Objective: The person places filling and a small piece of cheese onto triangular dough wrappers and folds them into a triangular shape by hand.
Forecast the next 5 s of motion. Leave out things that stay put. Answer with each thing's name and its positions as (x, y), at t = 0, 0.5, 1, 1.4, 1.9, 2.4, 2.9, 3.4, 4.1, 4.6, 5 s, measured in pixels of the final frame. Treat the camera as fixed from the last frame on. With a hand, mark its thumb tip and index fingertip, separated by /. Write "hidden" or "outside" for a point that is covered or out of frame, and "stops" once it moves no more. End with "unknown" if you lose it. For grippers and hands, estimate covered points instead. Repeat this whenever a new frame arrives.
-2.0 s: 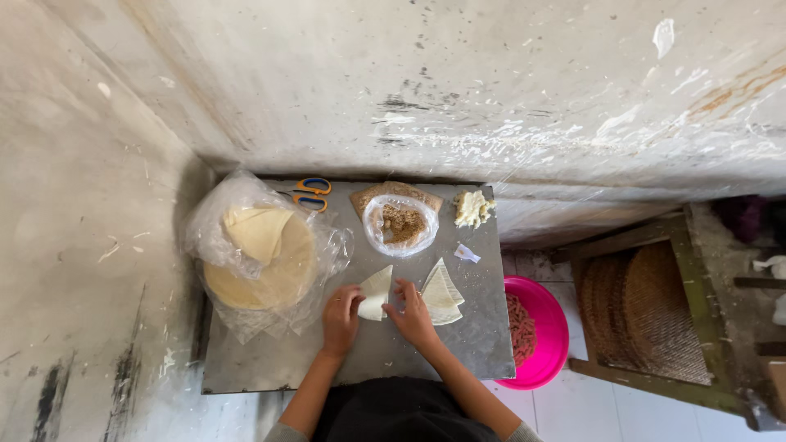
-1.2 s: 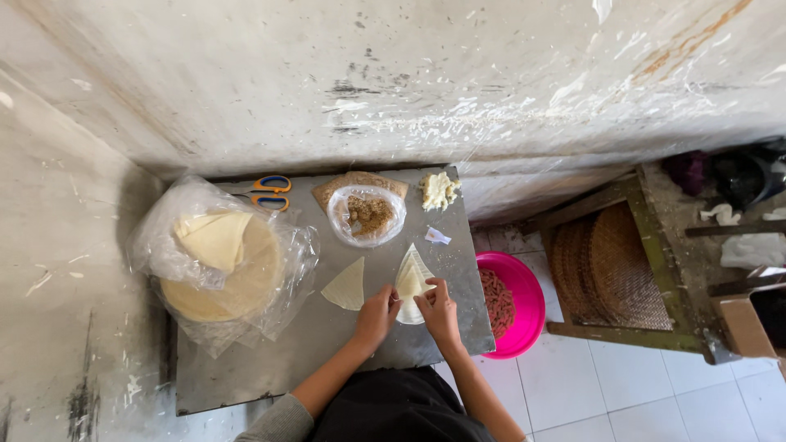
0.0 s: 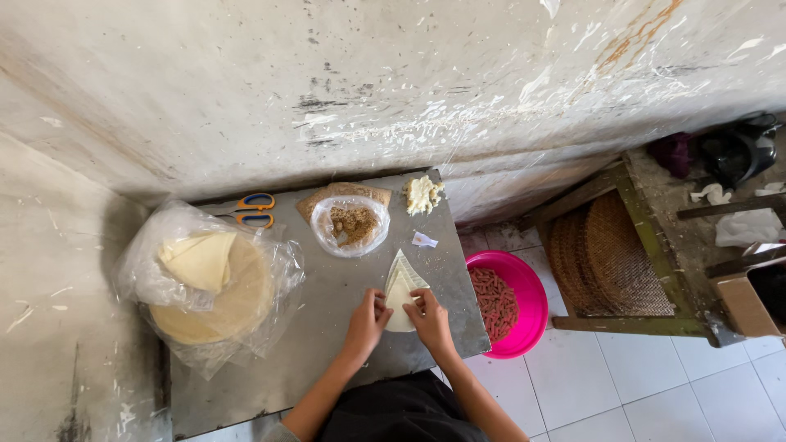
left hand: (392, 310)/(382, 298) (393, 319)/(386, 308) (392, 318)/(385, 307) (394, 319)/(401, 308) (398, 315)/(403, 306) (403, 319)/(407, 309) stops
right hand: (406, 305)/(413, 296) (403, 315)/(414, 299) (405, 313)/(416, 299) (406, 316)/(420, 299) (446, 253)/(447, 239) (448, 226)/(429, 203) (446, 231)/(431, 222) (434, 308)/(409, 286) (403, 293)/(413, 275) (399, 253)/(411, 240) (433, 203)/(449, 199)

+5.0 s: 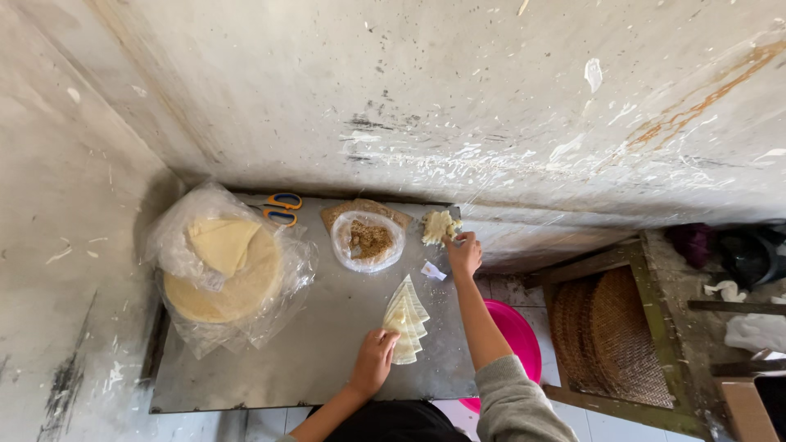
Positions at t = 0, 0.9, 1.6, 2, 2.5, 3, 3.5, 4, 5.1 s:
right hand: (443, 239)/(459, 238) (398, 318)/(417, 296) (406, 298)/(419, 277) (405, 295)/(424, 265) (402, 291)/(417, 264) (408, 278)/(422, 265) (405, 313)/(421, 298) (406, 293)/(423, 279) (407, 285)/(425, 273)

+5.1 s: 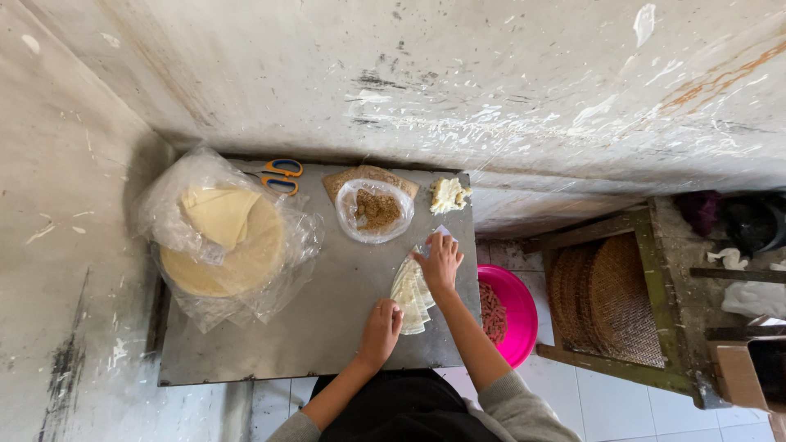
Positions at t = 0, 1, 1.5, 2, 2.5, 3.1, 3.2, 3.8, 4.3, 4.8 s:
triangular dough wrapper: (410, 312) (410, 312) (410, 312) (410, 312) (410, 312) (410, 312) (410, 312) (410, 312) (410, 311) (393, 308)
left hand: (401, 312)/(395, 309) (403, 314)/(395, 308) (402, 312)/(392, 306) (402, 313)/(393, 305) (402, 313)/(392, 306) (403, 315)/(394, 308) (402, 314)/(394, 307) (402, 313)/(393, 308) (400, 313)/(392, 305) (380, 313)/(373, 299)
right hand: (412, 254)/(431, 242) (415, 269)/(431, 257) (397, 261)/(411, 245) (404, 297)/(417, 282) (416, 247)/(429, 239) (423, 249)/(437, 243) (420, 257)/(435, 250) (422, 300)/(442, 269) (425, 277)/(459, 252) (454, 285)/(472, 266)

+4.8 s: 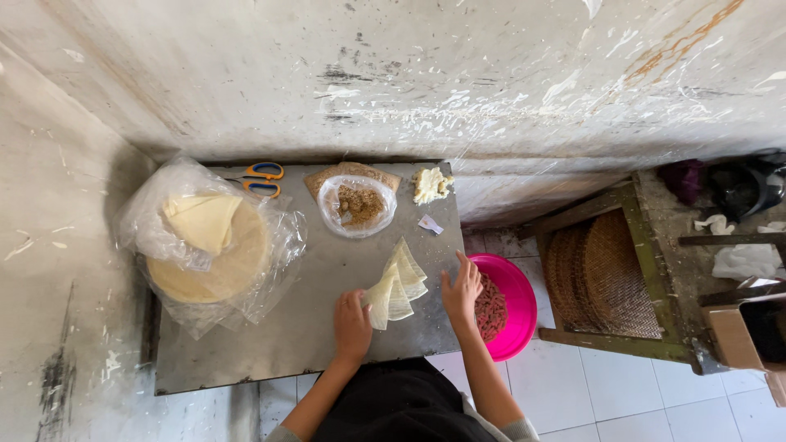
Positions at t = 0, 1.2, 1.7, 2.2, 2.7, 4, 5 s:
triangular dough wrapper: (381, 300) (350, 271) stops
small white plastic scoop: (430, 223) (370, 207) (378, 199) (423, 211) (429, 207) (424, 228) (447, 233)
plastic bag of brown filling: (357, 205) (357, 205) (351, 192) (355, 187) (351, 183) (361, 198) (347, 205)
left hand: (371, 306)/(362, 293) (328, 272)/(318, 266) (328, 211)/(343, 218) (332, 202)/(360, 192) (352, 212)/(358, 228) (398, 169)/(386, 179) (382, 177)/(379, 156)
right hand: (443, 273)/(459, 253) (383, 211)/(385, 208) (385, 188)/(388, 187) (428, 222)/(428, 223) (432, 220)/(431, 220) (430, 240)/(429, 240) (450, 246)/(449, 247)

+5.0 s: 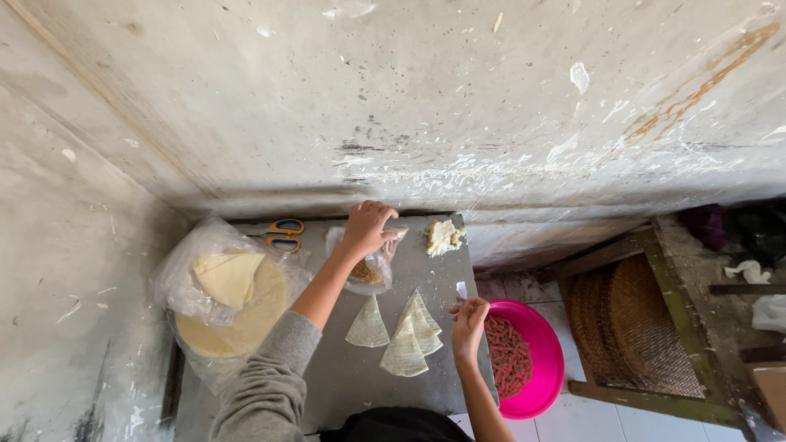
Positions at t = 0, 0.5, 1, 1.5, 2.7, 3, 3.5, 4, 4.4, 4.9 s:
small white plastic scoop: (462, 291) (394, 279) (388, 273) (391, 271) (364, 337) (367, 334) (390, 291) (393, 277) (384, 269) (390, 289)
left hand: (397, 236)/(394, 216) (359, 292)/(340, 282) (357, 335)/(349, 335) (352, 340)/(342, 330) (349, 348)/(342, 333) (347, 347)/(340, 332) (356, 348)/(342, 330) stops
right hand: (465, 304)/(465, 304) (401, 282)/(402, 280) (395, 280)/(393, 273) (396, 275)/(398, 271) (383, 347)/(373, 338) (384, 338)/(375, 331) (395, 295)/(405, 298) (401, 281)/(403, 278) (389, 270)/(391, 268) (400, 295)/(403, 291)

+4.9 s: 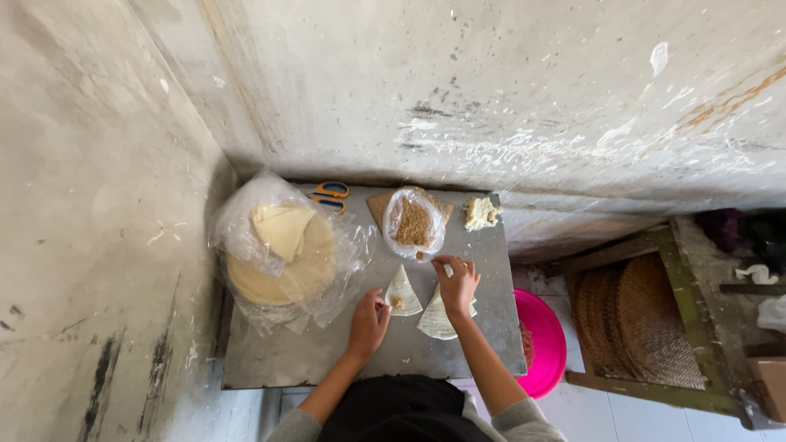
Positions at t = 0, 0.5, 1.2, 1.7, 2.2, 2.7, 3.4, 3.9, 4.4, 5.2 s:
small white plastic scoop: (425, 257) (404, 302) (425, 273) (434, 265) stops
left hand: (389, 307)/(380, 290) (388, 307)/(380, 291) (388, 307)/(381, 292) (388, 311)/(382, 294) (391, 316)/(383, 294) (390, 318)/(391, 302) (394, 295)/(391, 293) (396, 305)/(391, 298) (396, 297)/(392, 293) (392, 305)/(379, 296)
right hand: (434, 263)/(437, 259) (423, 307)/(409, 301) (435, 276)/(442, 269) (448, 270)/(450, 259) (412, 311)/(419, 300) (408, 313)/(412, 298) (406, 298)/(409, 294) (407, 309)/(409, 298) (410, 300)/(407, 294) (416, 324)/(403, 309)

